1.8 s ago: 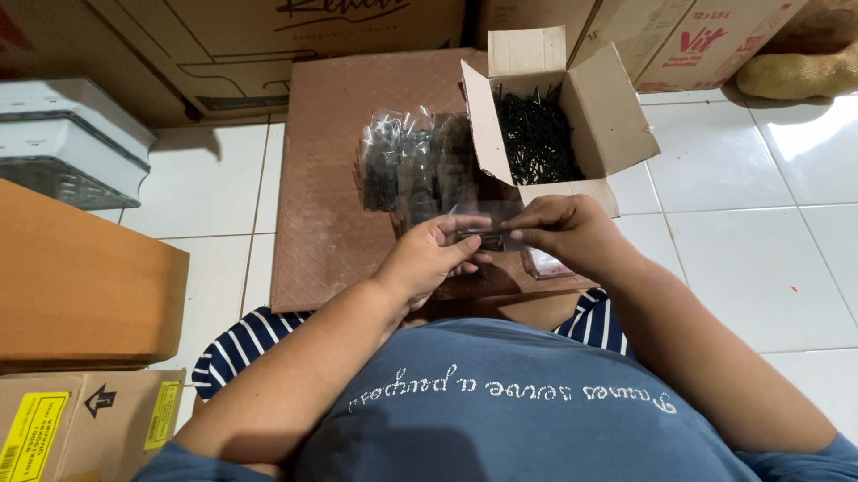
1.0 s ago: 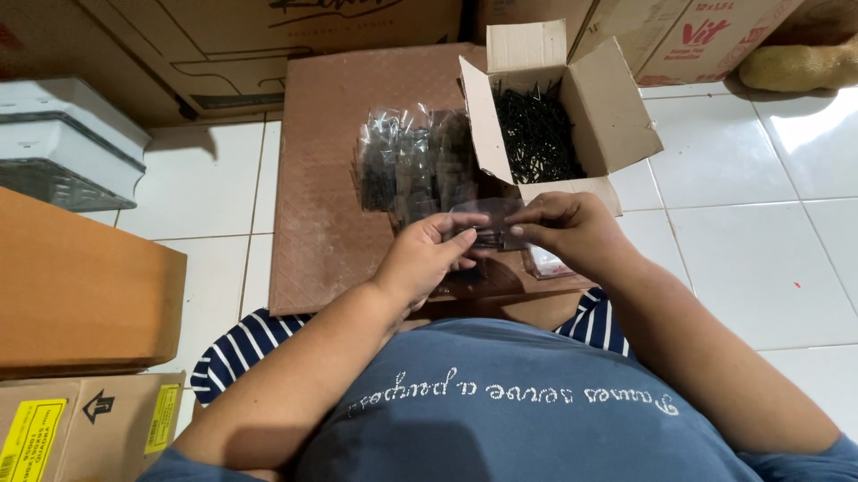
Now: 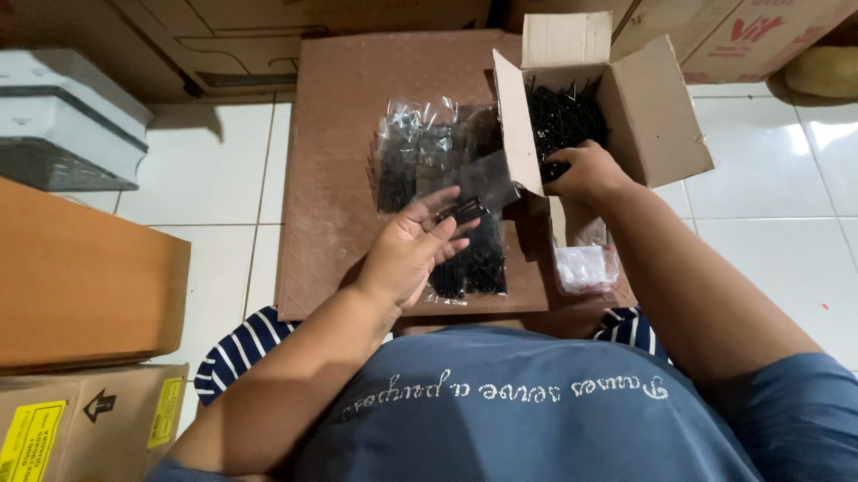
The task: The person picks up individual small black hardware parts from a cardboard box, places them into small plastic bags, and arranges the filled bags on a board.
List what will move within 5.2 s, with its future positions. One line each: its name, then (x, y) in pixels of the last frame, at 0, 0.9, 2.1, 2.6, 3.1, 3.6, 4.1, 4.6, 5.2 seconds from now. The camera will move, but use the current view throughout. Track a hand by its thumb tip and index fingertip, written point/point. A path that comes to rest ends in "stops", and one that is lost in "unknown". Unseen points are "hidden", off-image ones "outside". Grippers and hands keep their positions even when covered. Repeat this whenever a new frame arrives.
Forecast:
small clear plastic bag of black parts: (473, 195) (463, 191) (495, 218) (517, 240) (521, 245) (520, 241) (529, 259) (527, 249) (525, 245)
thin black hardware pins: hidden hidden (638, 187) (585, 231) (579, 225) (592, 247) (555, 261) (592, 247) (640, 228)
left hand: (452, 218)/(454, 187) (447, 219)/(442, 188) (474, 240)/(477, 209) (480, 236)/(505, 231) (486, 239)/(510, 237) (479, 229)/(507, 229) (507, 243)/(532, 243) (492, 232)/(521, 230) (489, 236)/(518, 232)
right hand: (539, 191)/(550, 162) (563, 190)/(556, 180) (648, 173)/(643, 170) (617, 234)/(601, 233) (624, 229)/(610, 221) (631, 249)/(615, 244) (569, 266)/(588, 252) (632, 231)/(608, 221) (635, 237)/(646, 228)

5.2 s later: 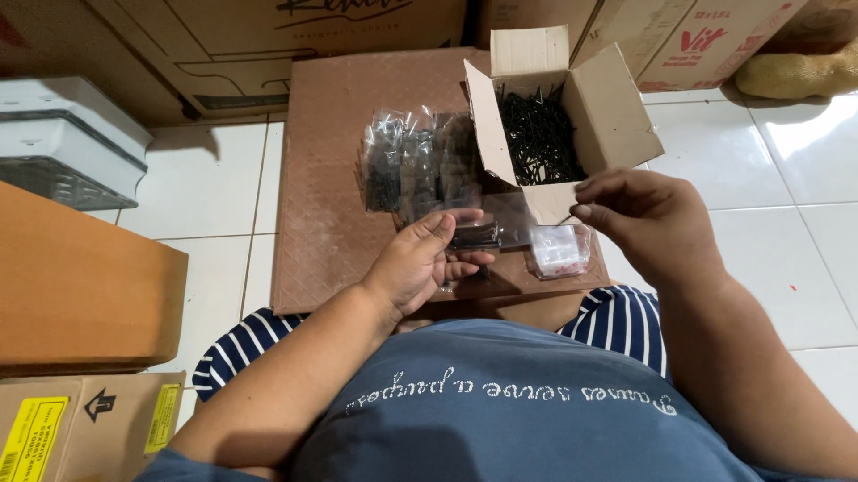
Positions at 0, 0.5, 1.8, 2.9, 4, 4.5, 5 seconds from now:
small clear plastic bag of black parts: (485, 226) (490, 228) (489, 231) (455, 214) (453, 211) (462, 210) (481, 218)
thin black hardware pins: (579, 204) (526, 211) (495, 231) hidden hidden hidden hidden
thin black hardware pins: hidden hidden hidden hidden (555, 146) (543, 183) (518, 210)
left hand: (453, 220)/(479, 216) (463, 215)/(489, 211) (462, 214)/(488, 210) (422, 205)/(440, 200) (416, 200)/(436, 196) (433, 206)/(446, 198) (451, 212)/(465, 208)
right hand: (577, 211)/(584, 203) (530, 218)/(548, 205) (525, 238)/(513, 228) (526, 183)/(530, 176) (557, 140)/(556, 149) (551, 192)/(552, 172) (529, 213)/(548, 194)

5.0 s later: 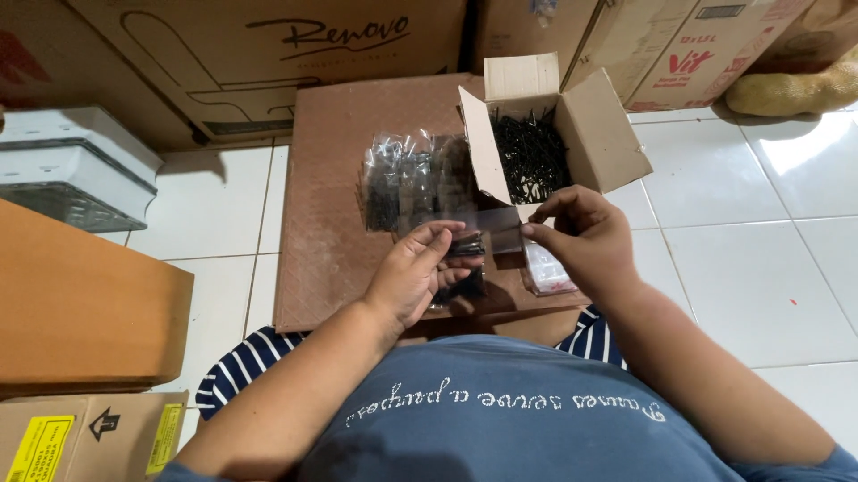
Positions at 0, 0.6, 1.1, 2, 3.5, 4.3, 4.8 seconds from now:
small clear plastic bag of black parts: (477, 236) (490, 242) (481, 236) (486, 235) (450, 237) stops
thin black hardware pins: (512, 228) (495, 236) (506, 230) (526, 221) hidden hidden hidden
left hand: (449, 231)/(462, 227) (475, 239)/(487, 229) (455, 233)/(467, 222) (461, 230)/(474, 221) (427, 230)/(436, 217) stops
right hand: (523, 230)/(540, 213) (508, 233)/(528, 229) (565, 229)/(538, 223) (538, 217)/(557, 209) (514, 207)/(525, 194) (529, 173)/(530, 175) (520, 193)/(522, 181)

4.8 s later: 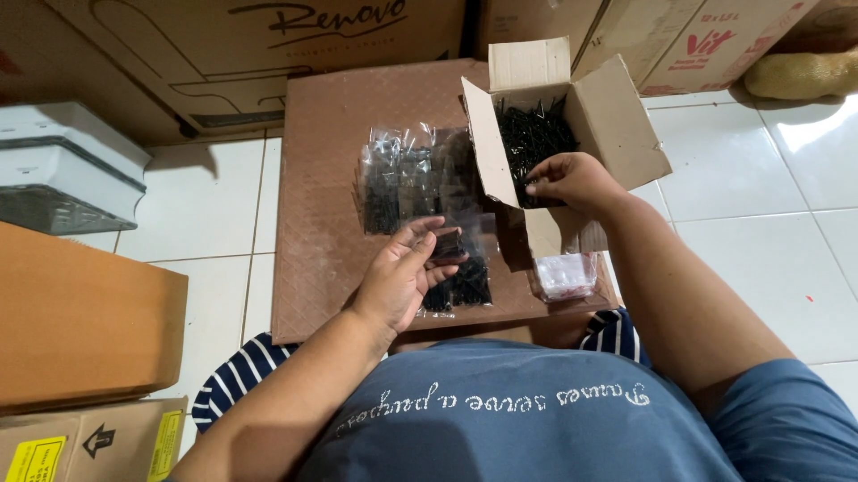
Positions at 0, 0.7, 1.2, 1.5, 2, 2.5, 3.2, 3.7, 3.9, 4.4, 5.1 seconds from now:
small clear plastic bag of black parts: (454, 240) (452, 239) (465, 243) (482, 252) (485, 261) (483, 262) (483, 258) (480, 254) (482, 255) (482, 265) (483, 269)
thin black hardware pins: (528, 185) (538, 182) (535, 228) (520, 248) (500, 257) (486, 250) (508, 245) (547, 233) (525, 239) (487, 257) hidden
left hand: (431, 234)/(440, 220) (428, 234)/(437, 218) (439, 239)/(448, 221) (460, 250)/(468, 232) (476, 260)/(483, 240) (482, 262)/(483, 241) (464, 250)/(468, 238) (462, 257)/(456, 233) (467, 258)/(461, 232) (481, 267)/(476, 241) (485, 268)/(482, 240)
right hand: (530, 191)/(531, 177) (542, 175)/(536, 171) (534, 239)/(543, 222) (524, 250)/(530, 243) (517, 259)/(517, 247) (513, 251)/(520, 242) (511, 262)/(519, 260) (547, 235)/(554, 204) (529, 247)/(546, 236) (503, 265)/(509, 252) (505, 260)/(508, 256)

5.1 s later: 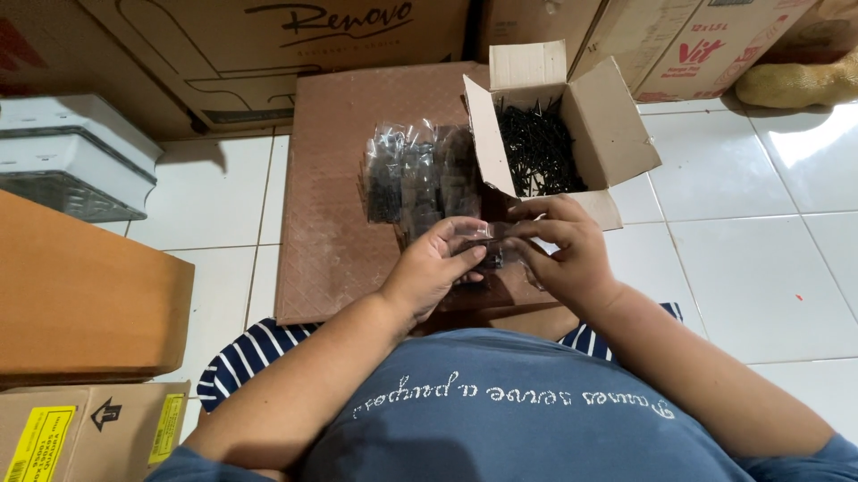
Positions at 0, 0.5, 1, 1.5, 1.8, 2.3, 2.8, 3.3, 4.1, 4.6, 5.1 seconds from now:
small clear plastic bag of black parts: (483, 246) (485, 247) (471, 225) (457, 223) (457, 223) (458, 225) (460, 223) (458, 224) (471, 230) (486, 237) (480, 242)
thin black hardware pins: hidden hidden hidden hidden hidden hidden hidden (530, 168) (539, 216) (497, 228) (479, 234)
left hand: (485, 247)/(483, 222) (484, 248)/(481, 222) (446, 224)/(446, 208) (433, 221)/(431, 205) (434, 221)/(432, 207) (435, 223)/(434, 208) (438, 222)/(436, 208) (436, 223)/(434, 207) (444, 230)/(443, 212) (464, 238)/(462, 220) (468, 239)/(463, 220)
right hand: (503, 237)/(507, 233) (506, 247)/(498, 239) (545, 185)/(546, 173) (517, 199)/(531, 182) (527, 192)/(529, 186) (523, 192)/(522, 182) (525, 187)/(525, 179) (536, 173)/(533, 169) (542, 228)/(547, 207) (521, 234)/(521, 220) (505, 246)/(508, 239)

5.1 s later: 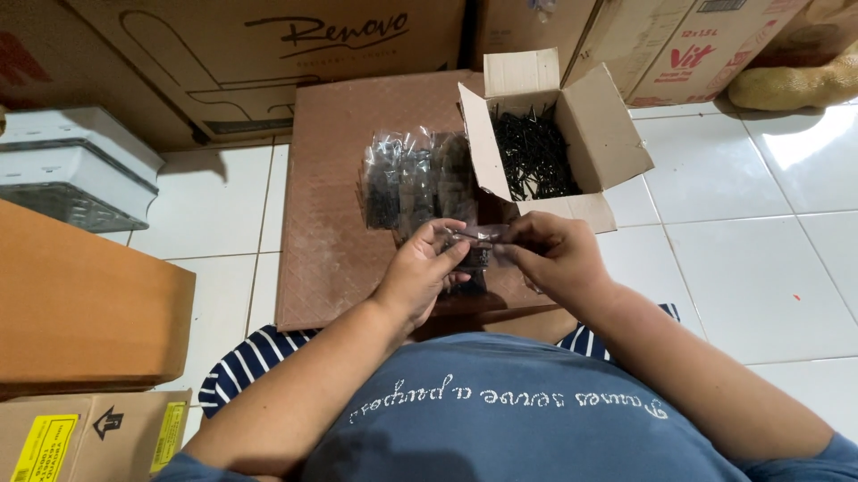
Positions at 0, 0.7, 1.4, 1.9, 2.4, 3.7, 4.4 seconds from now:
small clear plastic bag of black parts: (477, 245) (478, 249) (481, 247) (481, 248) (489, 243) (459, 239) (454, 234)
left hand: (466, 242)/(461, 225) (473, 247)/(467, 231) (469, 241)/(467, 226) (472, 242)/(472, 231) (463, 232)/(470, 227) (434, 229)/(437, 220) (430, 225)/(433, 217)
right hand: (502, 248)/(505, 242) (490, 247)/(490, 241) (503, 239)/(496, 229) (499, 242)/(496, 238) (507, 236)/(511, 234) (520, 199)/(535, 187) (521, 185)/(523, 178)

